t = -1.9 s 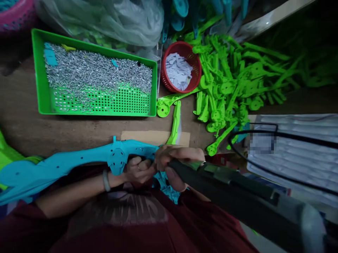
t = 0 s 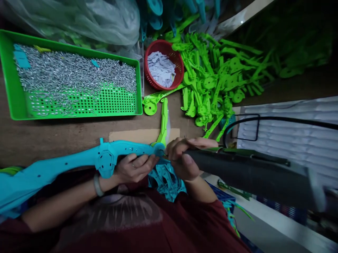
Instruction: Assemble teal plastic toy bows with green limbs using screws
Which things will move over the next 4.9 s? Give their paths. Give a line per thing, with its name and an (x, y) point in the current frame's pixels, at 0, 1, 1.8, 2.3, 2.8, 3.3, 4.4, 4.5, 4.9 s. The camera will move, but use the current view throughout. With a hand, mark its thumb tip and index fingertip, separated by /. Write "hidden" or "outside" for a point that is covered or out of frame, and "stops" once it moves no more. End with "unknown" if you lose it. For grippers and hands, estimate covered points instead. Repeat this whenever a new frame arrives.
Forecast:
teal toy bow with green limbs: (106, 157) (103, 160) (100, 159) (100, 159) (103, 161) (102, 161) (84, 186) (81, 189) (71, 186)
grey electric screwdriver: hidden (183, 51) (185, 63) (290, 196) (261, 231) (264, 233) (315, 95) stops
left hand: (152, 165)/(157, 162) (152, 164)/(158, 158) (154, 167)/(160, 157) (151, 165)/(160, 158) (154, 166)/(162, 159) (151, 165)/(162, 162) (134, 201)/(139, 199) (135, 206)/(139, 204) (135, 198)/(138, 191)

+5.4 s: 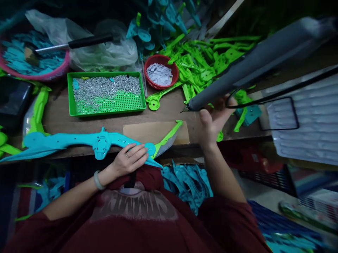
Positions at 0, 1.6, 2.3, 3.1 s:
teal toy bow with green limbs: (101, 143) (103, 139) (102, 136) (108, 137)
grey electric screwdriver: (251, 67) (137, 106) (273, 86) (129, 37)
left hand: (142, 158)/(147, 155) (138, 152)/(146, 147) (125, 140)/(119, 128) (115, 126)/(120, 115)
right hand: (204, 110)/(215, 92) (166, 138)/(160, 120) (227, 95)/(234, 85) (119, 58)/(126, 51)

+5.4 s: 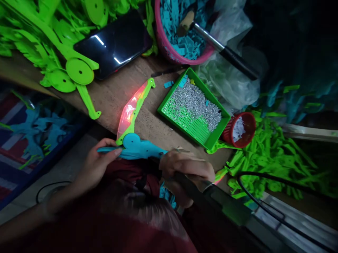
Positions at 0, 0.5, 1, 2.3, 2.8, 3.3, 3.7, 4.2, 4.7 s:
teal toy bow with green limbs: (168, 159) (177, 166) (178, 167) (178, 167) (178, 167) (178, 167) (173, 162) (174, 164) (181, 169)
grey electric screwdriver: (227, 214) outside outside hidden hidden hidden hidden (296, 114) (279, 112)
left hand: (120, 148)/(117, 147) (126, 154)/(123, 145) (128, 162)/(132, 168) (291, 104)/(325, 87) (300, 113)/(321, 90) (195, 192)/(174, 170) (115, 152)/(112, 144) (124, 148)/(122, 147) (137, 154)/(133, 154)
right hand: (165, 192)/(171, 175) (293, 123)/(293, 117) (308, 122)/(320, 113) (180, 119)/(174, 122) (186, 110)/(183, 122) unknown

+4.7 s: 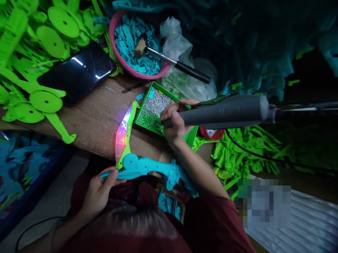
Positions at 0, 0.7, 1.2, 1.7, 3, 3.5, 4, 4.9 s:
teal toy bow with green limbs: (172, 174) (169, 172) (163, 170) (171, 172) (151, 165) (155, 166) (162, 168) (158, 166)
grey electric screwdriver: (219, 112) (268, 190) (241, 222) hidden hidden (250, 224) outside outside
left hand: (119, 170)/(119, 170) (117, 170)/(120, 169) (116, 171)/(119, 169) (117, 172)/(119, 169) (120, 170)/(125, 171) (120, 189)/(130, 177) (143, 198)/(144, 195) (131, 187)/(130, 181)
right hand: (174, 111)/(174, 100) (218, 159)/(226, 142) (167, 194)/(184, 174) unknown

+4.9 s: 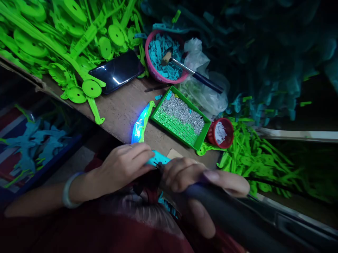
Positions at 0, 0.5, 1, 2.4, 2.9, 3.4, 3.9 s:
teal toy bow with green limbs: (165, 162) (147, 156) (181, 167) (166, 162) (176, 169) (172, 167) (179, 180)
grey electric screwdriver: (254, 221) (204, 192) (269, 147) (234, 208) (168, 214) (261, 189) (327, 200)
left hand: (148, 164)/(147, 159) (137, 158)/(133, 160) (138, 158)/(134, 159) (135, 155)/(139, 159) (135, 157)/(133, 168) (131, 157)/(134, 159) (126, 166)/(128, 158)
right hand: (193, 198)/(207, 181) (148, 162)/(155, 151) (187, 130)/(192, 121) (178, 181)/(193, 159) (137, 187)/(136, 191) (210, 162)/(220, 147) (149, 158)/(150, 144)

